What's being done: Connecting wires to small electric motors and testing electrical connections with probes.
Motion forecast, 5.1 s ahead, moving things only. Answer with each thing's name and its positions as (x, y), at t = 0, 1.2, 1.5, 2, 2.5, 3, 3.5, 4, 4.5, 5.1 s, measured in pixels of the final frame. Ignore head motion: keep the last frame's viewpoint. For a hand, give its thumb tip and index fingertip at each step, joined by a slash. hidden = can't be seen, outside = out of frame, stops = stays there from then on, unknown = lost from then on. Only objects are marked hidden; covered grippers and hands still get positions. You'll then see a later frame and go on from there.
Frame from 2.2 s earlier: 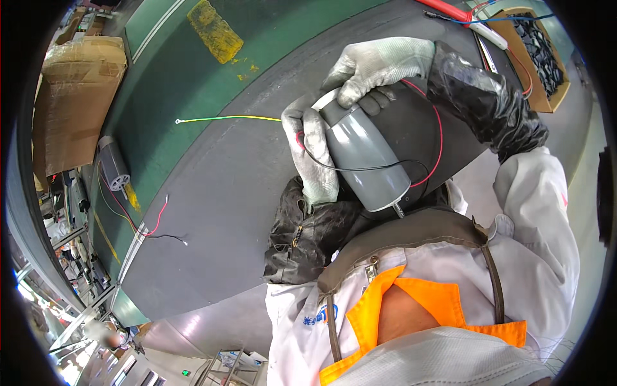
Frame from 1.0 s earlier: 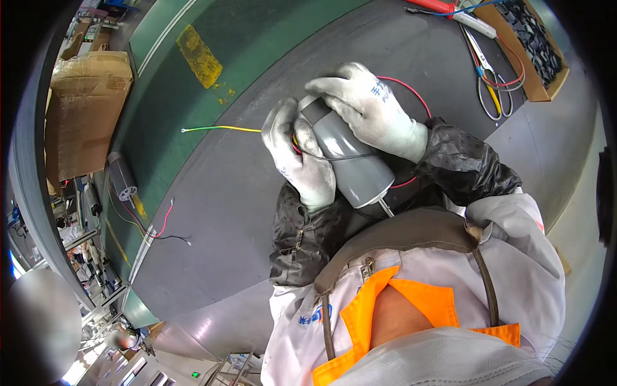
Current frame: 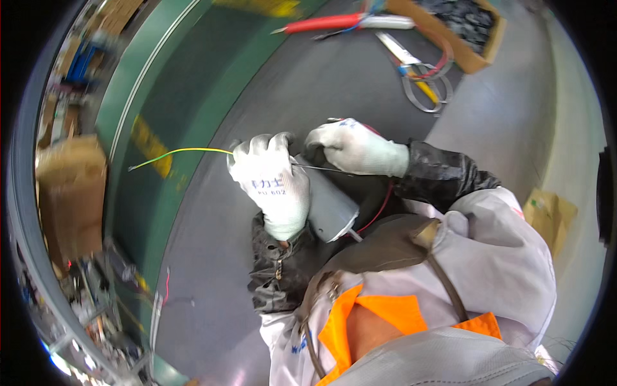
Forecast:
grey cylindrical motor with wires: (326, 203) (356, 170) (334, 181) (302, 237) (291, 233) (295, 218) (303, 210) (304, 211) (309, 209) (302, 202)
small black plastic cover: hidden hidden (343, 148) (277, 180) (242, 196) (266, 184) (268, 180) (273, 181) (267, 176) (264, 174)
left hand: (286, 156)/(290, 141) (297, 129)/(308, 115) (273, 135)/(279, 123) (274, 196)/(245, 180) (234, 196)/(232, 188) (226, 204)/(240, 176) (253, 184)/(257, 166) (240, 189)/(249, 168) (260, 183)/(249, 168) (252, 191)/(246, 175)
right hand: (330, 149)/(311, 150) (452, 64)/(439, 46) (351, 143)/(342, 129) (279, 171)/(270, 167) (246, 191)/(232, 185) (264, 171)/(254, 171) (265, 169)/(241, 151) (272, 178)/(281, 177) (276, 179)/(258, 156) (277, 155)/(262, 154)

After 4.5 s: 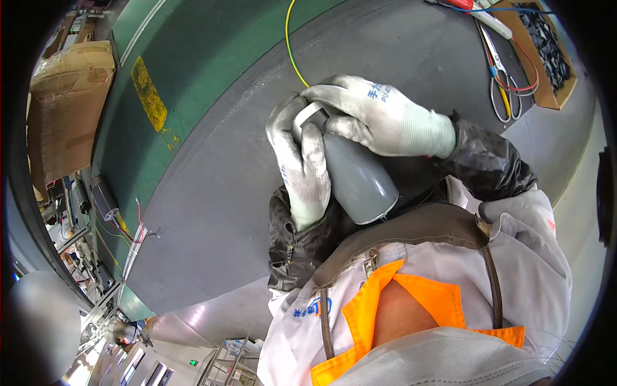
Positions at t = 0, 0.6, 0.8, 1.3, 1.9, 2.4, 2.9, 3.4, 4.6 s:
grey cylindrical motor with wires: (355, 172) (349, 161) (349, 164) (339, 137) outside outside outside (222, 1) (216, 4)
red and white test probe: (475, 10) (475, 10) (475, 10) (475, 10) (475, 10) (475, 10) (475, 10) (475, 10) outside
blue test lead with clip: (477, 10) (477, 10) (477, 10) (477, 10) (477, 10) (477, 10) (502, 92) (545, 124) (526, 88)
left hand: (306, 125)/(296, 105) (299, 133)/(296, 112) (298, 137)/(302, 111) (397, 202)/(395, 171) (279, 16)/(281, 16) (327, 198)/(328, 186) (350, 107)/(347, 84) (382, 85)/(386, 64) (406, 97)/(418, 85)
right hand: (328, 127)/(312, 94) (341, 100)/(323, 94) (339, 97)/(324, 97) (378, 65)/(362, 47) (353, 108)/(337, 87) (523, 22)/(516, 7) (420, 129)/(404, 123) (437, 117)/(408, 64) (468, 7)/outside

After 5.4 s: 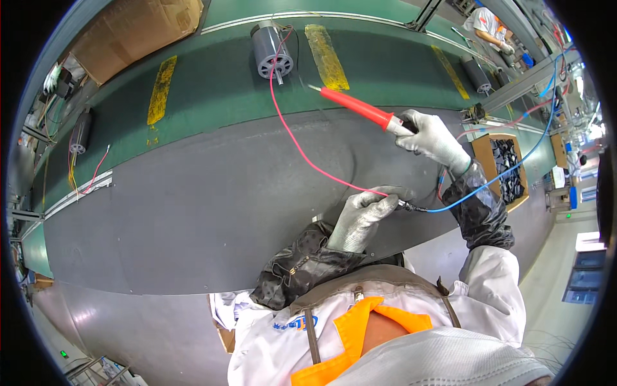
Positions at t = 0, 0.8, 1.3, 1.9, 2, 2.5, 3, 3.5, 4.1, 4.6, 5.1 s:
grey cylindrical motor with wires: (272, 52) (269, 47) (271, 45) (265, 51) (267, 50) (251, 48) (265, 53) stops
grey cylindrical motor with wires: (476, 75) (476, 75) (476, 75) (476, 75) (476, 75) (476, 75) (476, 75) (475, 64) (402, 155) (362, 198) (372, 210)
red and white test probe: (371, 113) (341, 95) (421, 118) (466, 135) stops
blue test lead with clip: (472, 193) (487, 186) (468, 188) (460, 190) (465, 191) (473, 141) stops
left hand: (394, 199)/(406, 194) (401, 195)/(413, 190) (385, 195)/(396, 188) (367, 181)/(370, 191) (342, 168)/(339, 176) (245, 163)/(233, 132) (404, 166)/(409, 151) (414, 158)/(418, 145) (377, 112)/(371, 96) (368, 151)/(368, 140) (383, 164)/(381, 151)
right hand: (401, 142)/(403, 127) (373, 105)/(362, 94) (435, 134)/(436, 123) (448, 224)/(423, 204) (463, 215)/(435, 206) (448, 174)/(437, 144) (484, 76)/(493, 83) (469, 77)/(481, 76) (409, 199)/(416, 169) (517, 183)/(515, 175) (509, 173)/(509, 167)

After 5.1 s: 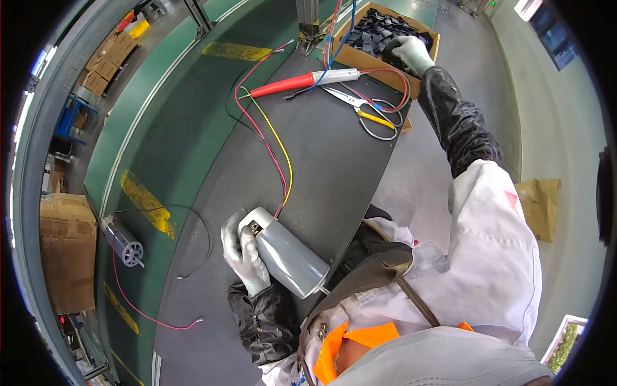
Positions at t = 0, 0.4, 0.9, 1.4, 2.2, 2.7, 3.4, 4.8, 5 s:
grey cylindrical motor with wires: (285, 254) (287, 253) (289, 253) (289, 253) (291, 246) (289, 249) (290, 245) (293, 243) (295, 242)
small black plastic cover: hidden (343, 98) (336, 137) (334, 141) (267, 213) (261, 220) (266, 221) (270, 219) (273, 217)
small black plastic cover: hidden (341, 97) (312, 131) stops
bunch of small black plastic covers: hidden (347, 100) (344, 134) stops
left hand: (245, 228)/(239, 212) (244, 227)/(238, 212) (245, 227)/(240, 210) (246, 226)/(240, 210) (235, 219)/(237, 203) (241, 222)/(243, 205) (238, 225)/(250, 204) (252, 221)/(253, 198) (256, 216)/(255, 198)
right hand: (394, 49)/(389, 44) (358, 92)/(348, 87) (335, 123)/(323, 118) (334, 135)/(324, 125) (268, 200)/(262, 197) (262, 214)/(258, 208) (265, 213)/(275, 215) (275, 211)/(269, 206) (276, 212)/(273, 208)

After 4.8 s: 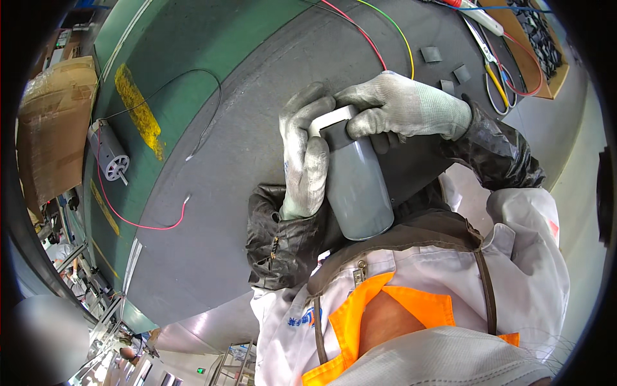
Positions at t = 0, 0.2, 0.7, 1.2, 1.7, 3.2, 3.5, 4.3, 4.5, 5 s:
grey cylindrical motor with wires: (353, 177) (355, 175) (354, 170) (354, 168) (354, 167) (360, 148) (355, 147) (312, 185) (353, 146) (366, 142)
small black plastic cover: (336, 135) (340, 133) (339, 124) (337, 127) (336, 122) (330, 99) (327, 103) hidden hidden hidden
small black plastic cover: (431, 54) (431, 54) (431, 54) (431, 54) (431, 54) (431, 54) (431, 54) (431, 54) (427, 34) (401, 65)
left hand: (324, 142)/(326, 100) (326, 130)/(328, 101) (322, 118)/(322, 98) (321, 119)/(320, 98) (325, 111)/(320, 95) (303, 113)/(308, 84) (293, 123)/(301, 88) (250, 144)/(250, 132) (286, 109)/(296, 96) (309, 89)/(319, 79)
right hand: (351, 131)/(336, 112) (350, 131)/(341, 118) (352, 120)/(340, 91) (348, 123)/(338, 96) (356, 121)/(341, 91) (353, 80)/(338, 74) (343, 87)/(333, 80) (431, 68)/(418, 54) (435, 39)/(428, 21) (404, 71)/(367, 38)

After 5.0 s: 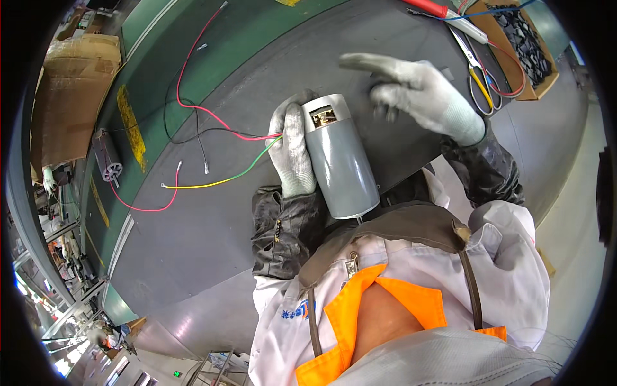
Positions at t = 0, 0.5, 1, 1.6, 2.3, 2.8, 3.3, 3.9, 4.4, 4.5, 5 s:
grey cylindrical motor with wires: (340, 157) (344, 163) (341, 165) (344, 160) (347, 154) (343, 143) (289, 20) outside outside outside outside
blue test lead with clip: (457, 17) (457, 17) (457, 17) (457, 17) (457, 17) (457, 17) (457, 17) (503, 12) (436, 41) (467, 61) (495, 83)
small black plastic cover: (378, 89) (330, 115) (321, 119) (327, 118) (335, 117) (321, 106) outside hidden hidden hidden hidden
left hand: (292, 107)/(304, 98) (298, 111)/(309, 97) (302, 111)/(310, 99) (295, 105)/(325, 93) (320, 111)/(317, 96) (293, 126)/(289, 106) (293, 65)/(270, 45) (276, 193)/(276, 182) (333, 199)/(329, 189) (338, 178)/(339, 171) (336, 69)/(346, 68)
right hand: (376, 95)/(347, 63) (336, 114)/(297, 86) (324, 117)/(298, 86) (341, 115)/(329, 106) (344, 95)/(331, 80) (353, 120)/(343, 85) (315, 67)/(307, 30) (481, 7)/(472, 1) (370, 110)/(360, 112) (383, 104)/(367, 101) (397, 95)/(369, 50)

